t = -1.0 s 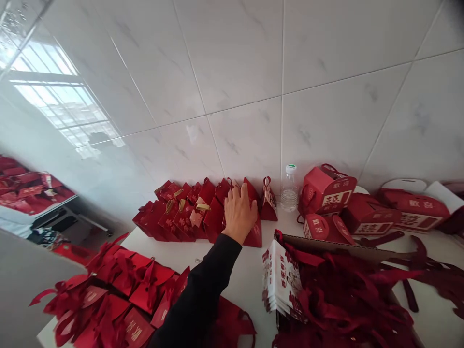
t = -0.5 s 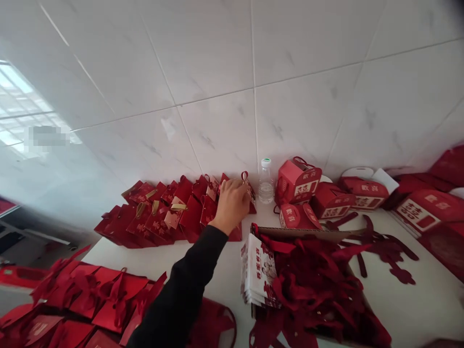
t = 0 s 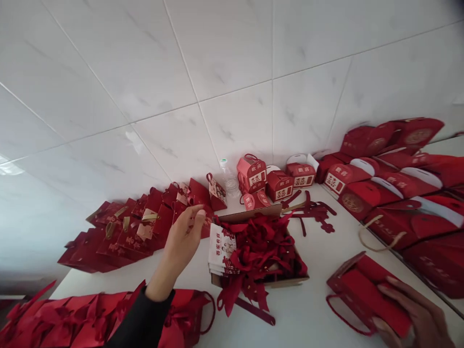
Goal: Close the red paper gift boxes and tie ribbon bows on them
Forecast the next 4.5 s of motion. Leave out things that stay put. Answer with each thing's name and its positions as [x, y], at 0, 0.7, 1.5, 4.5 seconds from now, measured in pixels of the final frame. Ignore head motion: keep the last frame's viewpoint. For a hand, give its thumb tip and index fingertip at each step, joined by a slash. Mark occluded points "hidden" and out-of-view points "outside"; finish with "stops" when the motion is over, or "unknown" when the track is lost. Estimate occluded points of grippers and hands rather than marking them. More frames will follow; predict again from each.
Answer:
red paper gift box with cord handles: hidden [378, 291] [377, 295] [373, 305]
left hand: [203, 211]/[206, 211] [296, 320]/[302, 307] [279, 284]/[267, 277] [295, 206]/[291, 198]

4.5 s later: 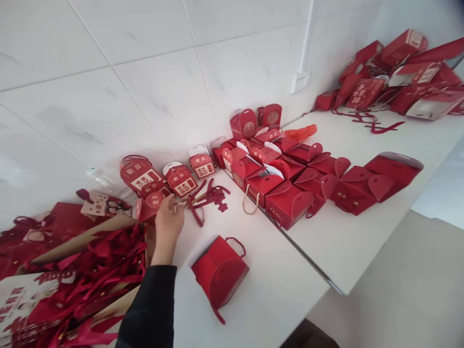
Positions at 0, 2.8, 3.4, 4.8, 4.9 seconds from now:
red paper gift box with cord handles: [220, 273] [220, 273] [220, 273] [224, 286] [223, 286]
red satin ribbon: hidden [220, 340] [272, 344] [254, 319] [254, 318]

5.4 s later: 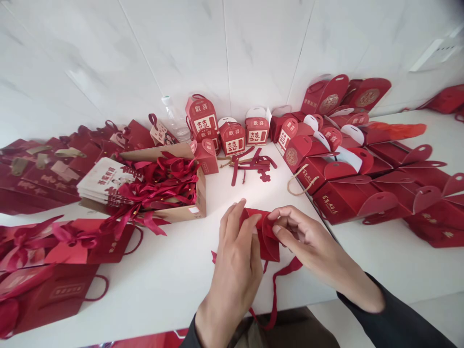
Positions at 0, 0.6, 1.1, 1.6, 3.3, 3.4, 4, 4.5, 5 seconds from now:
red satin ribbon: [280, 273] [279, 270] [273, 273] [272, 275] [280, 262] [280, 262] [292, 240] [292, 237] [293, 233]
left hand: [249, 232]/[261, 217] [250, 226]/[257, 230] [239, 235]/[232, 219] [239, 235]/[233, 220] [208, 247]/[222, 256] [210, 237]/[224, 247] [200, 222]/[190, 220] [211, 227]/[200, 230] [250, 216]/[254, 217]
right hand: [274, 226]/[269, 224] [274, 217]/[268, 214] [255, 219]/[254, 227] [249, 222]/[250, 229] [314, 295]/[317, 306] [299, 266]/[295, 264] [298, 240]/[310, 263] [299, 240]/[306, 264] [303, 243]/[314, 260]

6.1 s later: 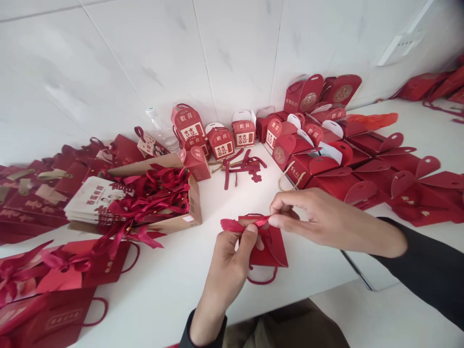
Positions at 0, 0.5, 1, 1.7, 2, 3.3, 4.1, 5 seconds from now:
red paper gift box with cord handles: [264, 243] [266, 241] [265, 241] [268, 245] [268, 246] hidden [272, 248] [270, 256]
red satin ribbon: [246, 225] [242, 232] [241, 239] [246, 236] [246, 234] hidden [252, 238] [266, 242]
left hand: [257, 221]/[263, 249] [257, 232]/[268, 228] [252, 230]/[260, 229] [260, 233]/[261, 229] [253, 231]/[260, 223] unknown
right hand: [271, 218]/[280, 228] [270, 213]/[265, 223] [264, 223]/[271, 231] [265, 223]/[269, 227] [265, 225]/[264, 227] unknown

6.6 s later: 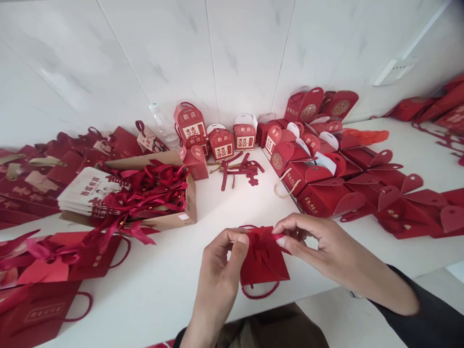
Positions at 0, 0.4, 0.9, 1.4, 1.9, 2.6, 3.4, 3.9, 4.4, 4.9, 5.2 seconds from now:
red satin ribbon: [260, 243] [255, 235] [257, 240] [257, 234] [256, 237] [256, 243] [264, 242] [261, 238] [264, 249] stops
left hand: [248, 234]/[251, 252] [253, 234]/[259, 227] [266, 241]/[271, 242] [260, 227]/[263, 244] [261, 232]/[270, 237] [264, 245]/[265, 237] [257, 245]/[261, 231] [245, 249]/[254, 251] [231, 266]/[237, 268] [242, 280]/[255, 263] [245, 274]/[259, 277]
right hand: [279, 234]/[275, 236] [272, 240]/[265, 243] [271, 234]/[261, 237] [266, 228]/[261, 228] [267, 245]/[257, 237] [270, 236]/[262, 237] [268, 234]/[266, 243] [276, 230]/[280, 243] [286, 231]/[291, 244] [279, 243]/[277, 240] [275, 234]/[277, 242]

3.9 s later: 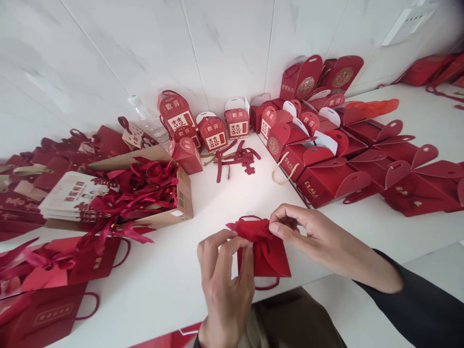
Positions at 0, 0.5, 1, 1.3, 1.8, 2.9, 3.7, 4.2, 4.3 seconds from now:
red satin ribbon: [254, 231] [259, 243] [259, 245] [259, 246] [260, 245] [263, 243] stops
left hand: [239, 244]/[247, 246] [225, 262]/[230, 264] [237, 275]/[249, 258] [240, 270]/[254, 271] [228, 282]/[238, 286] [251, 260]/[257, 258] [246, 257]/[251, 257] stops
right hand: [269, 222]/[275, 235] [281, 221]/[288, 234] [274, 235]/[273, 231] [270, 226]/[272, 234] [285, 216]/[289, 222] [278, 224]/[274, 216] [274, 233]/[271, 235] [280, 231]/[275, 232] [281, 230]/[276, 233]

